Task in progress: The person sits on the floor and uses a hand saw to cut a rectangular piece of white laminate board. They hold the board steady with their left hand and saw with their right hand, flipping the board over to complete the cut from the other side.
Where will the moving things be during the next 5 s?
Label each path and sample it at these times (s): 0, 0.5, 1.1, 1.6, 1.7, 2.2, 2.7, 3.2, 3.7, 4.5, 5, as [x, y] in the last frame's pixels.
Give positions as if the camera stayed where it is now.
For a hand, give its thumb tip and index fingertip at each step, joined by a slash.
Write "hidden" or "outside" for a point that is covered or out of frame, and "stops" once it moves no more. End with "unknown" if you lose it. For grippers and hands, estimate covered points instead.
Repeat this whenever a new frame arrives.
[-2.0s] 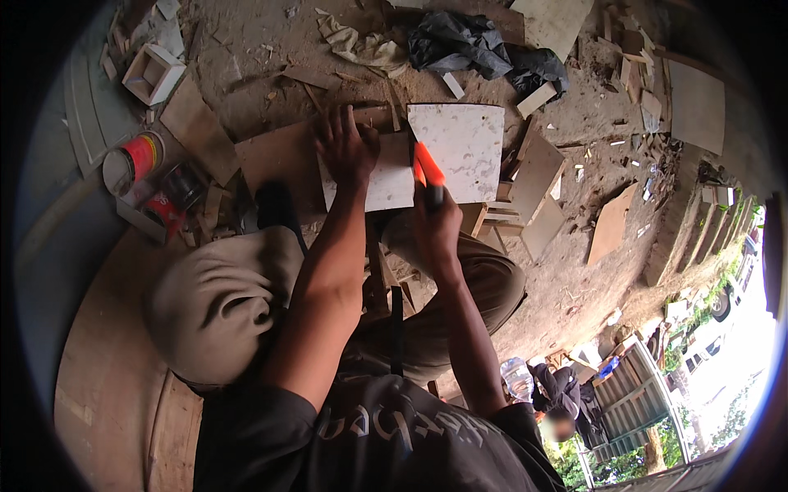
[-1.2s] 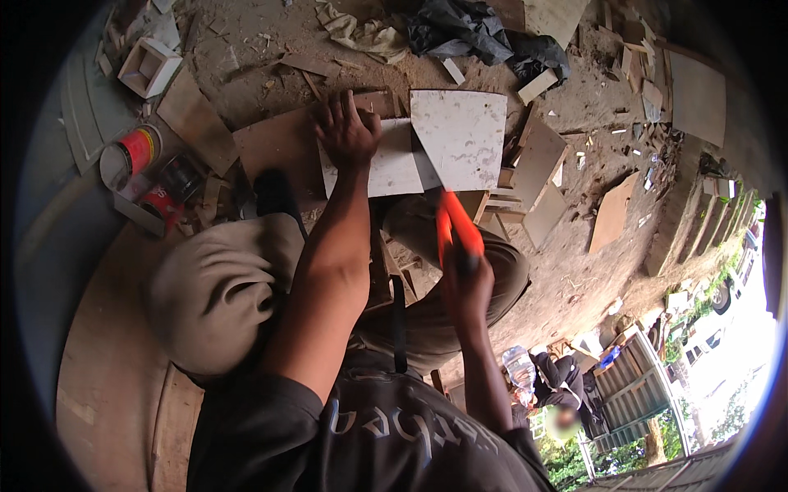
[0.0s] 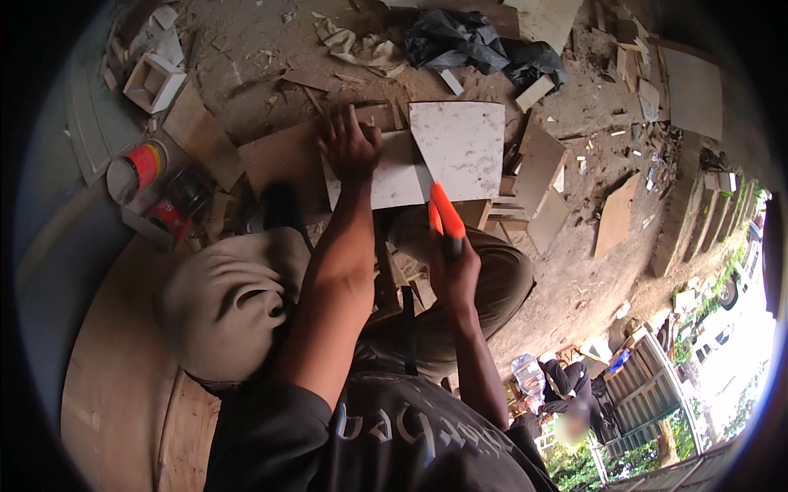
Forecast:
hand saw with orange handle: [438, 194] [475, 305] [472, 243] [430, 159] [428, 154] [458, 290] [430, 202] [437, 207] [446, 277] [445, 242] [429, 174]
right hand: [436, 239]/[440, 239] [484, 363]/[488, 369] [478, 313]/[484, 302] [424, 190]/[429, 205] [415, 180]/[421, 202] [454, 330]/[457, 347] [422, 238]/[428, 251] [434, 239]/[436, 254] [440, 319]/[441, 329] [446, 289]/[451, 302] [423, 201]/[426, 222]

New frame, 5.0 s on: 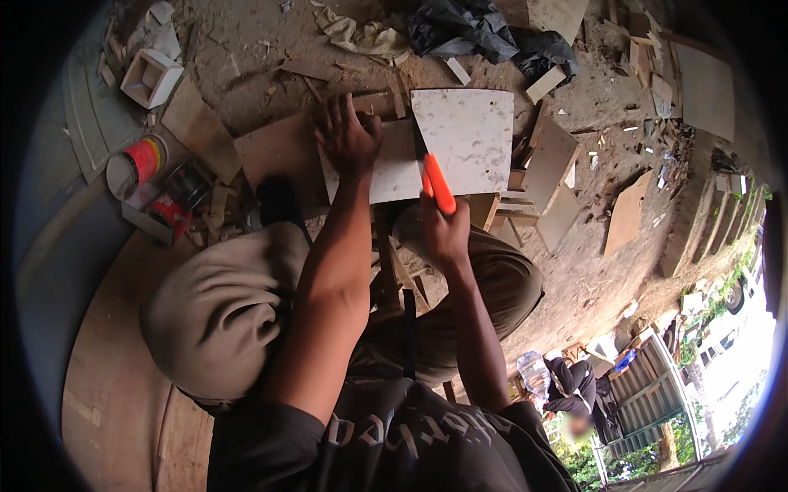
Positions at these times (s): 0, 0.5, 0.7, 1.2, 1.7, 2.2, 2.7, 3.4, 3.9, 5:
hand saw with orange handle: [432, 167] [456, 288] [443, 208] [424, 149] [414, 168] [398, 288] [315, 457] outside [395, 420] [441, 448]
notched white laminate board: [422, 148] [422, 149] [423, 148] [417, 150] [406, 169] [368, 264] [281, 401] [231, 394] [217, 376] [248, 427]
left hand: [369, 116]/[348, 94] [370, 117]/[348, 94] [373, 115]/[349, 92] [393, 122]/[373, 97] [370, 152]/[305, 118] [239, 299]/[248, 254] [203, 425]/[192, 376] [192, 423]/[185, 380] [188, 416]/[177, 376] [200, 425]/[193, 386]
right hand: [425, 196]/[428, 217] [450, 332]/[452, 343] [435, 240]/[433, 254] [410, 173]/[416, 184] [400, 197]/[402, 205] [394, 312]/[393, 313] [341, 442]/[347, 428] [387, 474]/[374, 460] [367, 426]/[374, 406] [410, 449]/[431, 417]

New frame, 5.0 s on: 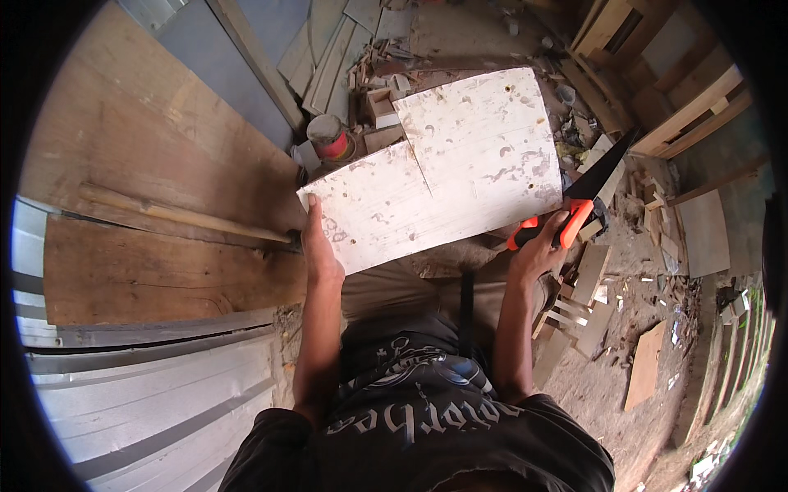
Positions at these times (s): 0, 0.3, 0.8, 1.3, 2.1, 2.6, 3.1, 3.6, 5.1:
hand saw with orange handle: [581, 197] [575, 197] [574, 194] [597, 194] [486, 205] [541, 212] [534, 176] [615, 231] [523, 221]
notched white laminate board: [433, 178] [432, 179] [431, 178] [405, 168] [450, 191] [499, 184] [492, 200] [509, 190] [499, 209]
left hand: [309, 197]/[332, 192] [306, 200]/[328, 193] [310, 199]/[328, 193] [296, 204]/[310, 196] [396, 271]/[393, 246] [420, 242]/[423, 219] [486, 163]/[515, 125] [497, 176]/[479, 142] [487, 197]/[490, 178]
right hand: [563, 212]/[569, 200] [560, 213]/[563, 202] [559, 209]/[565, 199] [559, 229]/[553, 221] [470, 201]/[462, 199] [517, 204]/[518, 201] [511, 223]/[512, 208] [591, 248]/[582, 260] [515, 230]/[512, 250]

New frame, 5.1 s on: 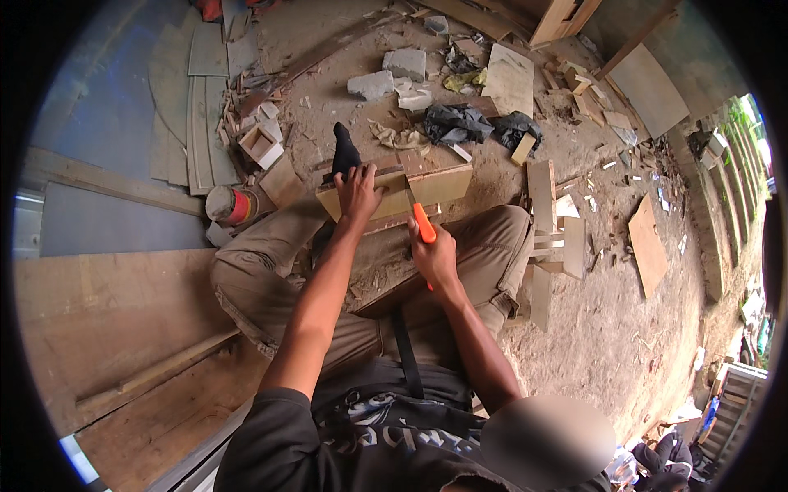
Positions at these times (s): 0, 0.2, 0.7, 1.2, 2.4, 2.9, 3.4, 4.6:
hand saw with orange handle: [416, 207] [421, 229] [419, 212] [410, 206] [415, 206] [410, 205] [405, 218] [417, 234]
notched white laminate board: [398, 194] [391, 188] [399, 198] [393, 181] [395, 183] [390, 183] [393, 188] [385, 180]
left hand: [380, 190]/[371, 170] [372, 179]/[363, 158] [387, 186]/[378, 165] [382, 176]/[368, 161] [382, 176]/[377, 155] [378, 178]/[371, 158] [380, 188]/[375, 167] [375, 171]/[363, 154]
right hand: [410, 224]/[422, 241] [417, 249]/[429, 265] [412, 220]/[420, 235] [404, 224]/[414, 237] [408, 223]/[411, 228] [404, 227]/[407, 238] [390, 240]/[401, 259] [417, 255]/[420, 260]

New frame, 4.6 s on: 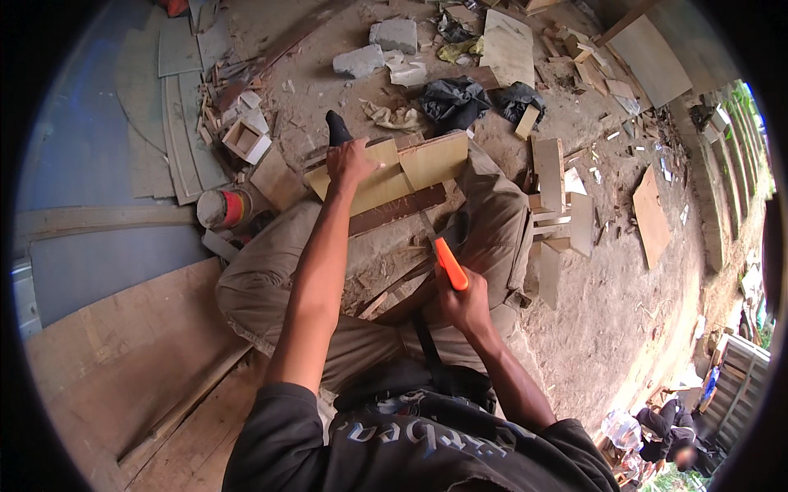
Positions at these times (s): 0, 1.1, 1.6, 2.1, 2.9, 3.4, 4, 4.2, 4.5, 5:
hand saw with orange handle: [436, 240] [430, 231] [421, 205] [423, 214] [415, 210] [413, 211] [426, 246] [418, 208] [416, 208] [415, 220]
right hand: [437, 263]/[439, 267] [430, 250]/[432, 253] [418, 229]/[428, 242] [415, 232]/[429, 250] [412, 225]/[421, 238] [408, 230]/[417, 241] [424, 271]/[433, 281] [413, 234]/[421, 243] [411, 228]/[418, 234] [403, 242]/[417, 253]

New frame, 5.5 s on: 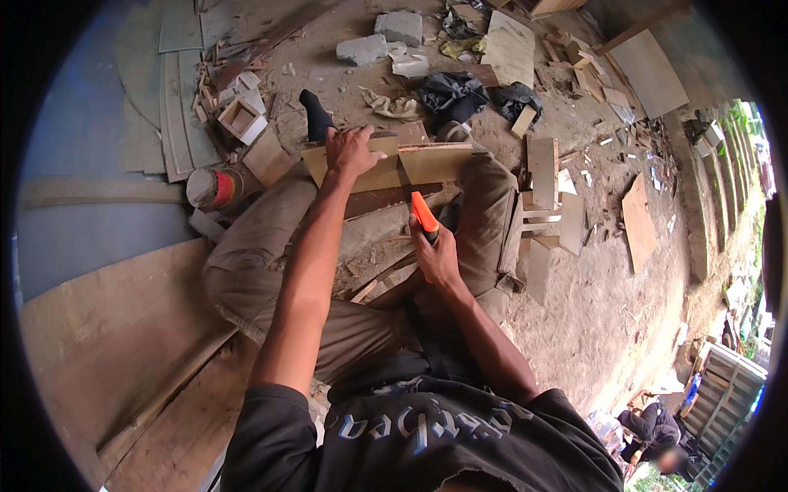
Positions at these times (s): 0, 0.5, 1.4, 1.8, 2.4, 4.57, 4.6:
hand saw with orange handle: [416, 197] [430, 226] [456, 217] [461, 217] [461, 218] [414, 208] [414, 210]
left hand: [383, 156]/[370, 133] [377, 155]/[359, 133] [375, 169]/[357, 156] [390, 155]/[386, 151] [389, 157]/[386, 151] [375, 153]/[365, 134] [375, 153]/[364, 133]
right hand: [412, 220]/[412, 226] [428, 263]/[433, 270] [450, 260]/[453, 264] [456, 256]/[458, 261] [456, 256]/[457, 260] [407, 249]/[417, 257] [408, 253]/[417, 258]

